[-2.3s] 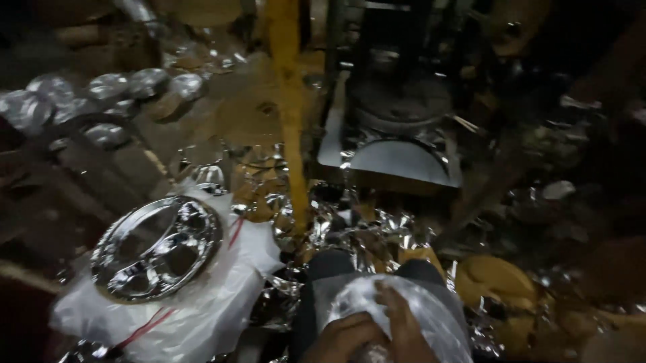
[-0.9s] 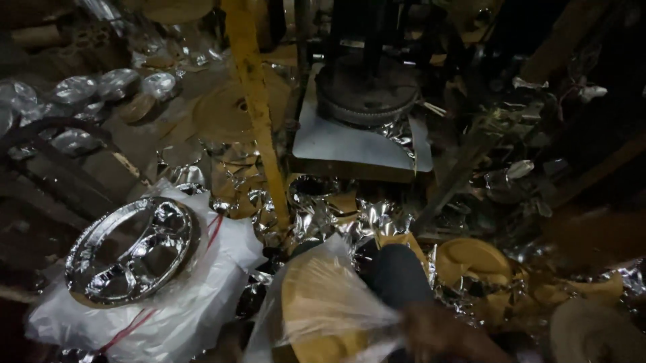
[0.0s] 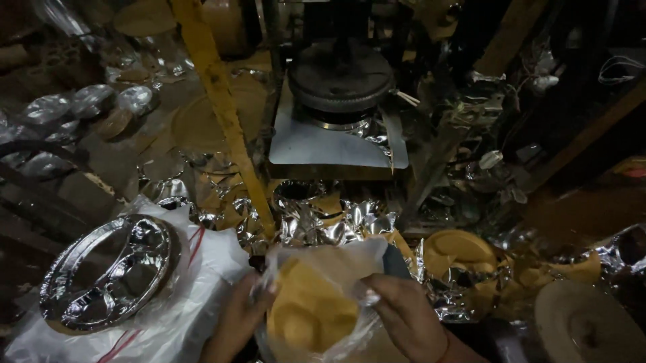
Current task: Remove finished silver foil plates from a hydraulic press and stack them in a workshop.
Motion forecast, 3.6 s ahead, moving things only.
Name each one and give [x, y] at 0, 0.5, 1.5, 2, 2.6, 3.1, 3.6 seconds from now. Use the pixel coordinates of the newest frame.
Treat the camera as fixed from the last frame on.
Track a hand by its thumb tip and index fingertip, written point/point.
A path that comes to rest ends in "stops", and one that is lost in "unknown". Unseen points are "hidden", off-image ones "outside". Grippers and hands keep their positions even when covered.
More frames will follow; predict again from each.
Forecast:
clear plastic bag of plates: [318, 302] [335, 308] hidden hidden [293, 301] [352, 325] [354, 318]
silver foil compartment plate: hidden [326, 122] [326, 122] [183, 195] [79, 274] stops
left hand: [274, 295]/[269, 287] [236, 318]/[230, 312] unknown
right hand: [375, 303]/[359, 290] [404, 294]/[396, 272] [332, 211]/[328, 173] [232, 250]/[222, 240] [324, 302]/[310, 288] [379, 310]/[375, 301] [383, 308]/[379, 295]

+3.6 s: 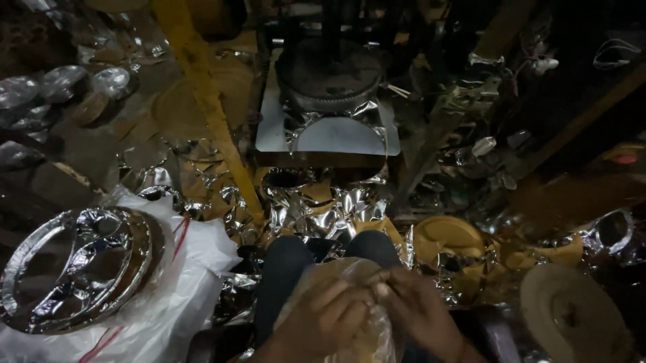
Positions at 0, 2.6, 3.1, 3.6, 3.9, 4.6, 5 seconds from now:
clear plastic bag of plates: [343, 308] hidden hidden [296, 345] [305, 346] [300, 323] hidden
silver foil compartment plate: hidden [312, 142] [95, 227] [56, 252] stops
right hand: [372, 297]/[369, 284] [297, 185]/[298, 175] [150, 255]/[138, 251] [296, 342]/[292, 309] [328, 332]/[326, 323] [362, 278]/[364, 268] [376, 268]/[379, 265]

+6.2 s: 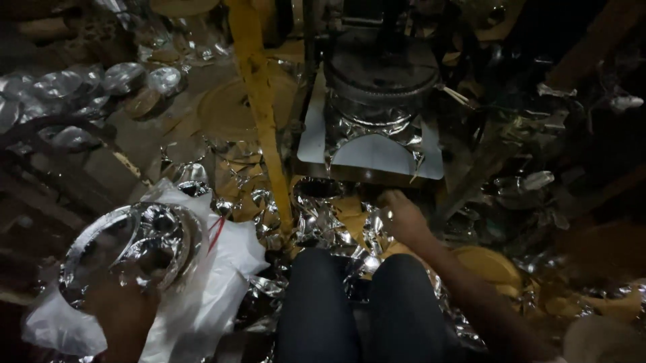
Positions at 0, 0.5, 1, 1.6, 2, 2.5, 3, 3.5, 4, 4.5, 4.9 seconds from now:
silver foil compartment plate: [129, 254] [129, 253] [111, 247] hidden hidden hidden hidden hidden hidden hidden hidden
silver foil compartment plate: [376, 113] [371, 129] [386, 242] [359, 292] [369, 295] [369, 335] [374, 337] [369, 333] [375, 329] [365, 318] [371, 317]
left hand: [160, 284]/[158, 262] [107, 293]/[70, 306] [70, 290]/[58, 285] [290, 271]/[306, 264] [284, 260]/[276, 238] [177, 270]/[172, 265] [155, 249]/[146, 246] outside [323, 312]/[305, 273] [321, 302]/[298, 267] [321, 299]/[311, 273]
right hand: [379, 214]/[384, 199] [360, 172]/[367, 149] [401, 292]/[390, 268] outside/[362, 341] [385, 354]/[373, 336] outside outside [390, 325]/[392, 304] [412, 319]/[421, 280] [403, 316]/[411, 288] [389, 224]/[393, 208]

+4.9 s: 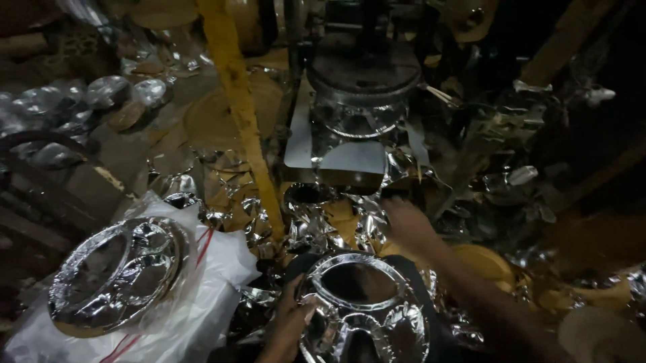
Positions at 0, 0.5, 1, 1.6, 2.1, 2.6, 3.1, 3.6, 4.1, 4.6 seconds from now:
stack of silver foil plates: [117, 276] [117, 276] [117, 276] [117, 276] [123, 279] [131, 273] [285, 264] hidden hidden hidden
silver foil compartment plate: [360, 115] [353, 155] [373, 309] [364, 308] [365, 306] [376, 305] [392, 280] [365, 303] [363, 303] [372, 312]
left hand: [313, 302]/[303, 277] [315, 293]/[305, 279] [320, 301]/[323, 287] [302, 295]/[305, 281] [99, 291]/[34, 311] [76, 316]/[41, 319] [239, 285]/[238, 281] [314, 306]/[306, 279] [315, 306]/[312, 284] [323, 313]/[317, 287]
right hand: [378, 223]/[381, 207] [364, 203]/[357, 190] outside/[343, 352] [415, 292]/[401, 293] [417, 292]/[409, 288] [426, 291]/[422, 281] [444, 281]/[435, 303] [412, 295]/[426, 271] [407, 296]/[430, 275] [369, 190]/[368, 164]

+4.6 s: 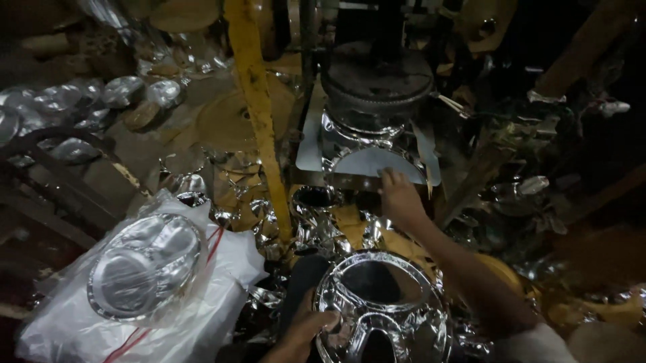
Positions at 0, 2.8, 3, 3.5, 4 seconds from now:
silver foil compartment plate: [367, 119] [386, 313] [380, 317] [380, 316] [385, 319]
right hand: [381, 195]/[380, 169] outside/[402, 329] [421, 320]/[438, 268] [401, 246]/[404, 258] [452, 254]/[461, 245]

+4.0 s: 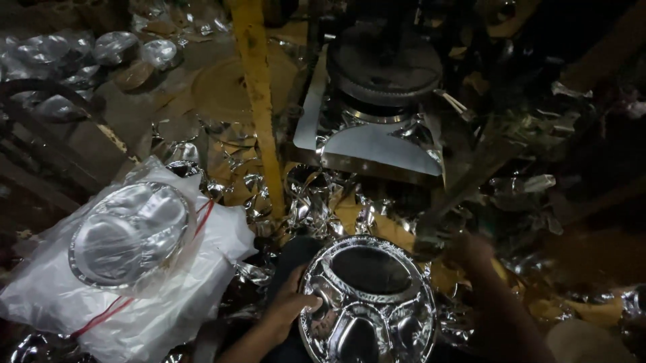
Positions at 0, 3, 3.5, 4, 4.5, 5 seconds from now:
silver foil compartment plate: hidden [369, 308] [355, 306] stops
left hand: [315, 302]/[315, 264] [320, 294]/[320, 278] [311, 284]/[298, 267] [308, 285]/[307, 274] [312, 282]/[308, 277] [310, 287]/[310, 278]
right hand: [442, 244]/[452, 236] outside/[403, 324] [394, 307]/[407, 267] [392, 306]/[411, 274] [391, 306]/[408, 276] [399, 264]/[401, 263]

